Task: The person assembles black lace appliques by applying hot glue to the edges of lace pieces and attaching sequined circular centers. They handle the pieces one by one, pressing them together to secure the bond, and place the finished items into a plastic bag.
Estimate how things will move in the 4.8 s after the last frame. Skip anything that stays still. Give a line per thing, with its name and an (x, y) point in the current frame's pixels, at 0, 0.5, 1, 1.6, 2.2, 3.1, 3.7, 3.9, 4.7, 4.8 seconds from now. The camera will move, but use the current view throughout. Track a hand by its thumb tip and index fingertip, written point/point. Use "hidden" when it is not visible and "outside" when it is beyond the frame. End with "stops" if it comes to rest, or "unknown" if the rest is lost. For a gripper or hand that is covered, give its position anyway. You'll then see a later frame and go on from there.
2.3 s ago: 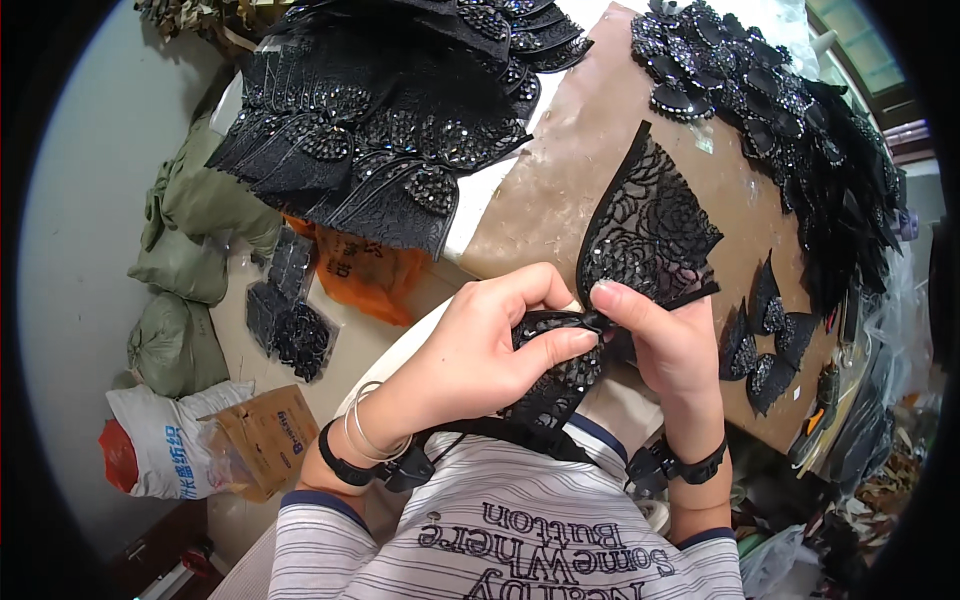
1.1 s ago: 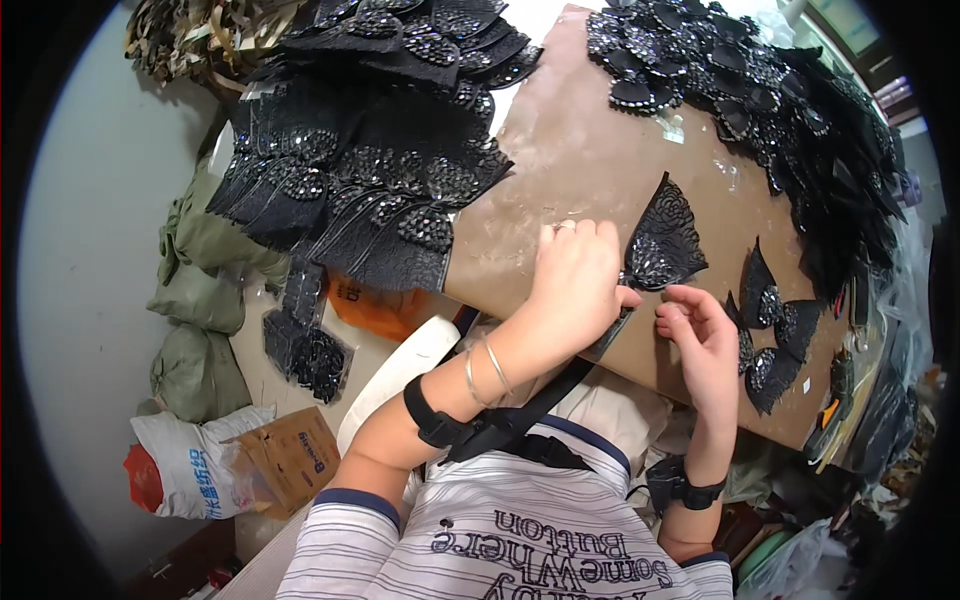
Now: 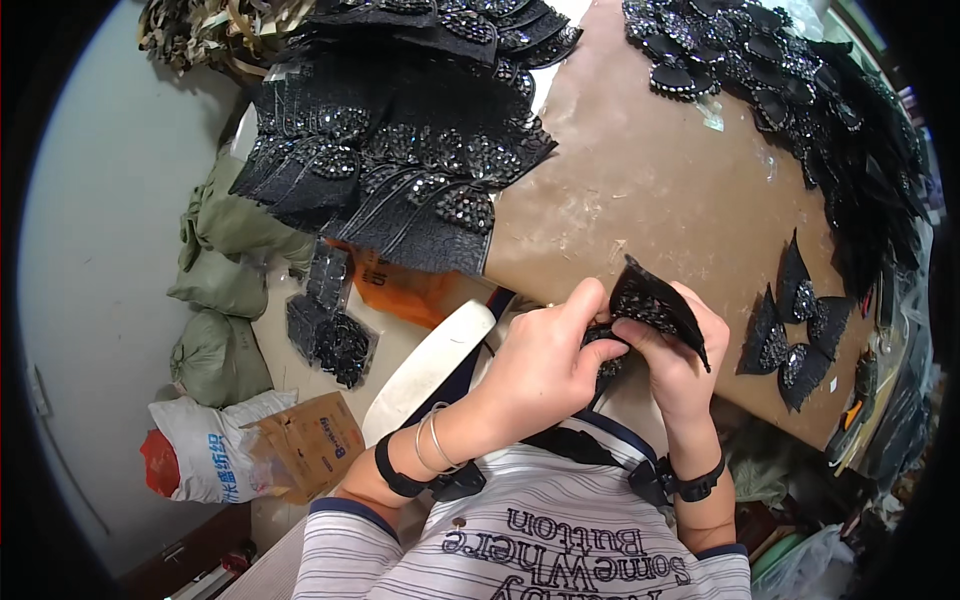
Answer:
black lace bow with sequins: (614, 322) (573, 278) (486, 178) (502, 174) stops
black lace bow with sequins: (807, 315) (807, 315) (807, 315) (798, 308) (833, 302) (697, 332) (674, 346) (664, 351) (605, 325) (597, 315)
left hand: (614, 345)/(601, 315) (574, 303)/(548, 242) (490, 193)/(467, 156) (811, 291)/(809, 269) (833, 304)/(831, 283) (696, 352)/(686, 329) (650, 336)/(658, 331) (656, 376)/(639, 354) (606, 344)/(578, 336) (599, 332)/(571, 324)
right hand: (621, 322)/(630, 316) (583, 267)/(584, 241) (692, 307)/(694, 312) (782, 398)/(763, 395) (829, 370)/(818, 340) (762, 296)/(738, 290) (700, 336)/(711, 292) (688, 339)/(699, 298) (623, 324)/(630, 291) (615, 309)/(622, 273)

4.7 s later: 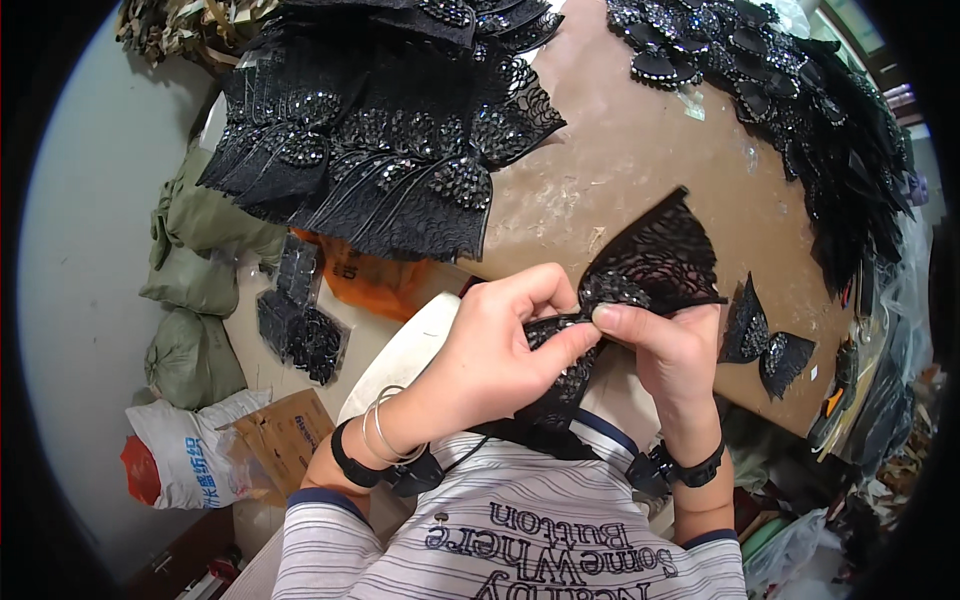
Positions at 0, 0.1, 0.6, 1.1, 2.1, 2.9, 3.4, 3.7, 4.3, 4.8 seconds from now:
black lace bow with sequins: (588, 315) (579, 304) (505, 182) (506, 184) (506, 184) (506, 184) (506, 184) hidden hidden hidden
black lace bow with sequins: (766, 349) (766, 349) (766, 349) (773, 350) (738, 379) (674, 358) (586, 260) (524, 196) (503, 173) (505, 188)
left hand: (589, 335)/(560, 327) (582, 322)/(552, 314) (507, 195)/(482, 177) (758, 344)/(774, 318) (722, 412)/(720, 394) (661, 376)/(655, 358) (585, 278)/(559, 260) (521, 228)/(501, 213) (509, 205)/(489, 179) (453, 154)/(418, 120)
right hand: (608, 314)/(615, 279) (600, 298)/(607, 261) (630, 195)/(640, 193) (721, 403)/(701, 430) (757, 378)/(769, 358) (693, 360)/(703, 341) (591, 241)/(598, 225) (527, 184)/(534, 170) (525, 175)/(543, 171) (525, 175)/(566, 138)

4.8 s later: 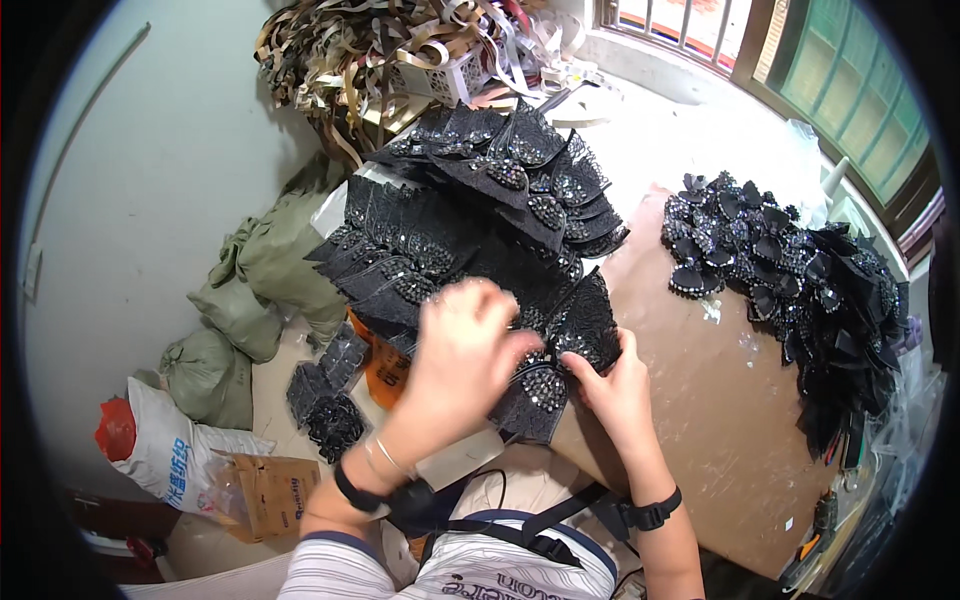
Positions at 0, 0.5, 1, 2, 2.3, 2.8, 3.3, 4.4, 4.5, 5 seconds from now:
black lace bow with sequins: (555, 367) (575, 381) stops
black lace bow with sequins: (513, 163) (511, 156) (591, 256) (605, 337) (605, 342) (606, 338) (619, 340) (609, 424) (616, 426) (641, 425)
left hand: (528, 340)/(512, 312) (484, 168)/(492, 162) (536, 265)/(582, 263) (544, 436)/(575, 428) (539, 451)/(567, 441) (546, 433)/(565, 434) (550, 430)/(562, 428) (589, 462)/(606, 415) (593, 466)/(614, 411) (607, 454)/(628, 407)
right hand: (571, 358)/(606, 331) (663, 340)/(661, 330) (642, 257)/(595, 257) (644, 327)/(604, 319) (637, 327)/(598, 325) (640, 339)/(597, 326) (638, 338)/(591, 323) (636, 423)/(697, 373) (639, 429)/(665, 378) (657, 454)/(644, 404)

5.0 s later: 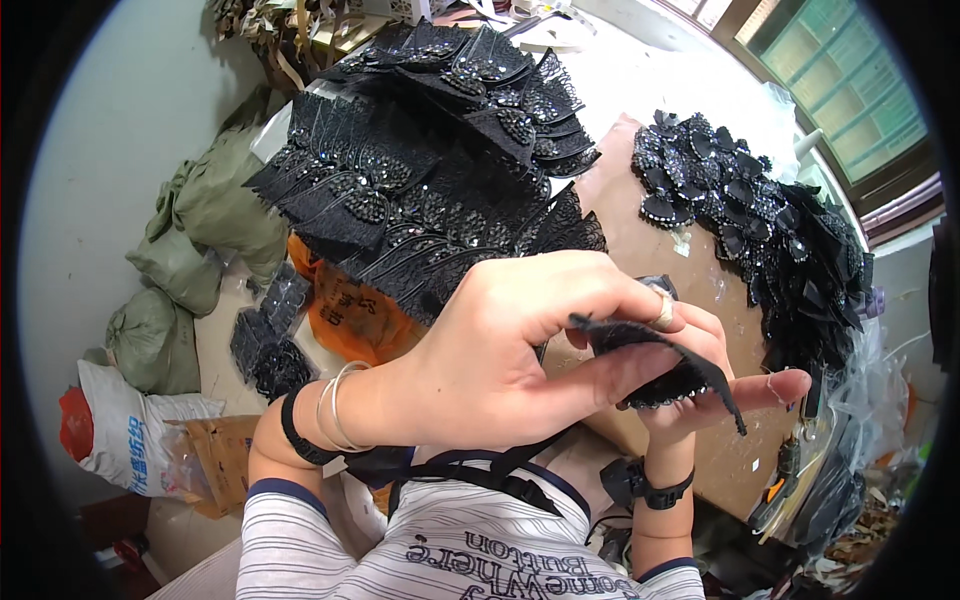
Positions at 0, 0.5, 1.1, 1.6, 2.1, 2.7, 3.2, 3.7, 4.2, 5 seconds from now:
black lace bow with sequins: (653, 345) (680, 271) (546, 118) (540, 100) (540, 100) (540, 100) hidden hidden hidden hidden
black lace bow with sequins: hidden hidden (424, 67) (484, 24) (673, 220) (620, 244) (547, 65) (540, 110) stops
clear plastic bag: hidden hidden hidden hidden hidden hidden hidden (764, 108) (737, 109) (782, 297)
left hand: (633, 374)/(652, 320) (597, 376)/(649, 286) (436, 73)/(393, 72) (470, 41)/(465, 27) (655, 292)/(659, 206) (584, 272)/(582, 229) (520, 81)/(535, 55) (666, 66)/(656, 47) (693, 90)/(685, 98) (696, 393)/(734, 367)
right hand: (671, 377)/(645, 325) (670, 285)/(792, 239) (544, 122)/(563, 112) (585, 68)/(568, 72) (662, 166)/(611, 167) (697, 197)/(657, 177) (693, 231)/(670, 204) (803, 376)/(794, 366) (806, 395)/(798, 387) (797, 357)/(807, 332)

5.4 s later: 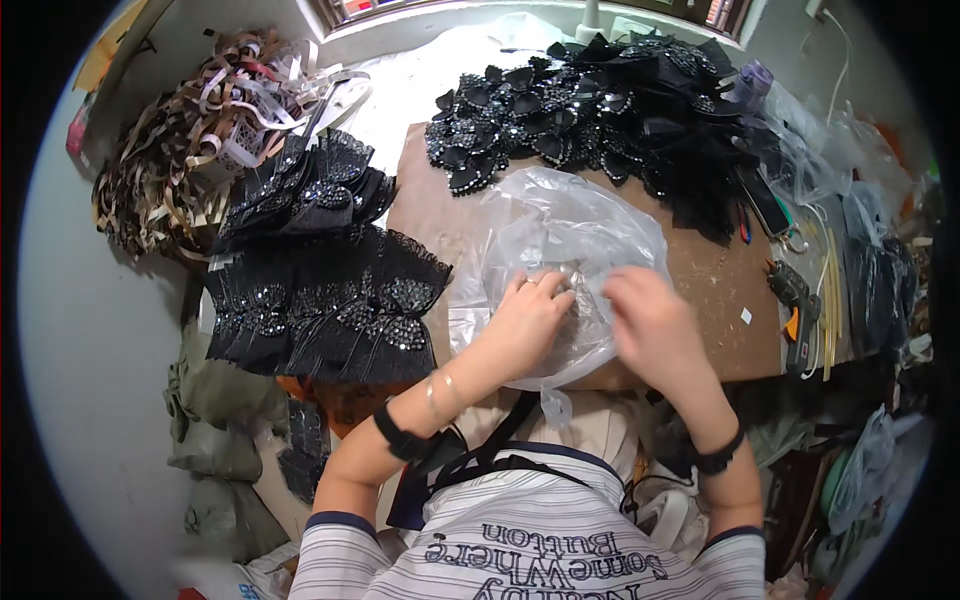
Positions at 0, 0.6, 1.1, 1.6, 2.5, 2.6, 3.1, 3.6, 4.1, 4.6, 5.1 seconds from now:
clear plastic bag: (558, 277) (631, 234) (609, 269) (604, 219) (604, 219) (604, 219) (610, 256) (609, 288) (611, 277) (602, 258) (602, 258)
black lace bow with sequins: hidden (728, 95) (714, 82) (734, 192) (691, 191) (691, 192) (647, 280) (630, 241) stops
black lace bow with sequins: hidden hidden hidden (691, 61) (691, 61) (691, 61) (691, 61) (691, 61) (705, 80) (729, 231) (706, 300)
left hand: (558, 326)/(568, 292) (642, 95)/(632, 76) (628, 297)/(628, 274) (661, 164)/(690, 179) (629, 232)/(665, 220) (630, 232)/(665, 221) (589, 316)/(570, 285) (596, 363)/(589, 342) (616, 321)/(625, 297) (694, 272)/(691, 225) (652, 325)/(660, 257)
right hand: (617, 315)/(598, 267) (717, 178)/(689, 160) (735, 99)/(718, 67) (741, 256)/(739, 177) (721, 235)/(725, 156) (719, 237)/(724, 157) (649, 318)/(634, 259) (712, 138)/(693, 98) (703, 82)/(735, 60) (751, 201)/(734, 187) (743, 246)/(697, 192)

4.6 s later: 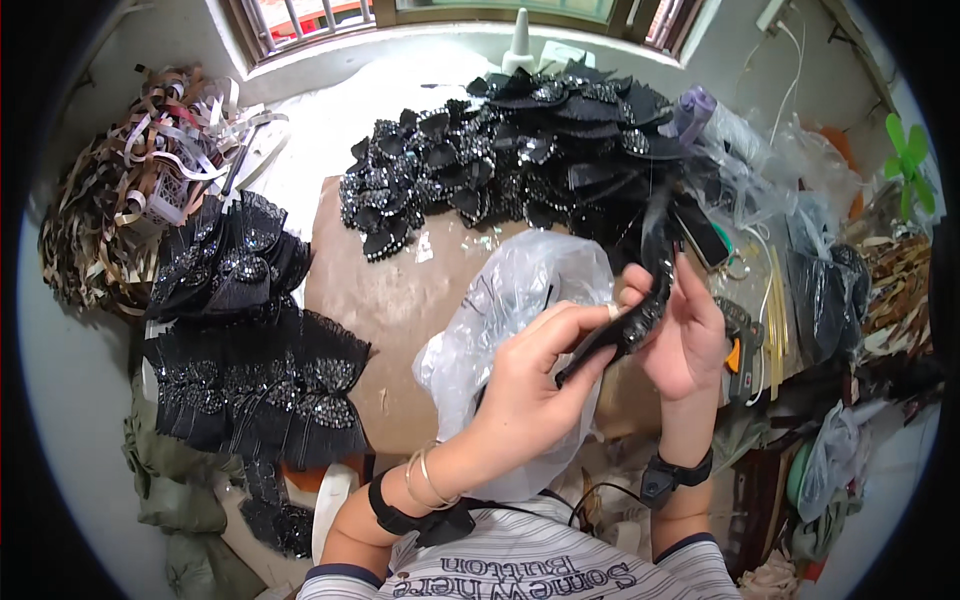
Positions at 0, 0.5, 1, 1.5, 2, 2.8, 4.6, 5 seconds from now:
black lace bow with sequins: (648, 312) (617, 395) (594, 423) (583, 420) (595, 407) (630, 408) (600, 374) (595, 380)
hot glue gun: (741, 330) (741, 330) (741, 330) (741, 330) (741, 330) (741, 330) (688, 452) (690, 450)
left hand: (607, 359)/(603, 310) (561, 419)/(566, 352) (542, 399)/(556, 380) (536, 421)/(531, 374) (542, 415)/(556, 386) (609, 433)/(613, 398) (596, 405)/(593, 383) (593, 413)/(591, 389)
right hand: (676, 266)/(657, 252) (663, 330)/(613, 265) (633, 441)/(663, 289) (656, 410)/(615, 284) (629, 424)/(614, 309) (652, 412)/(656, 380) (664, 511)/(671, 466) (669, 507)/(675, 468)

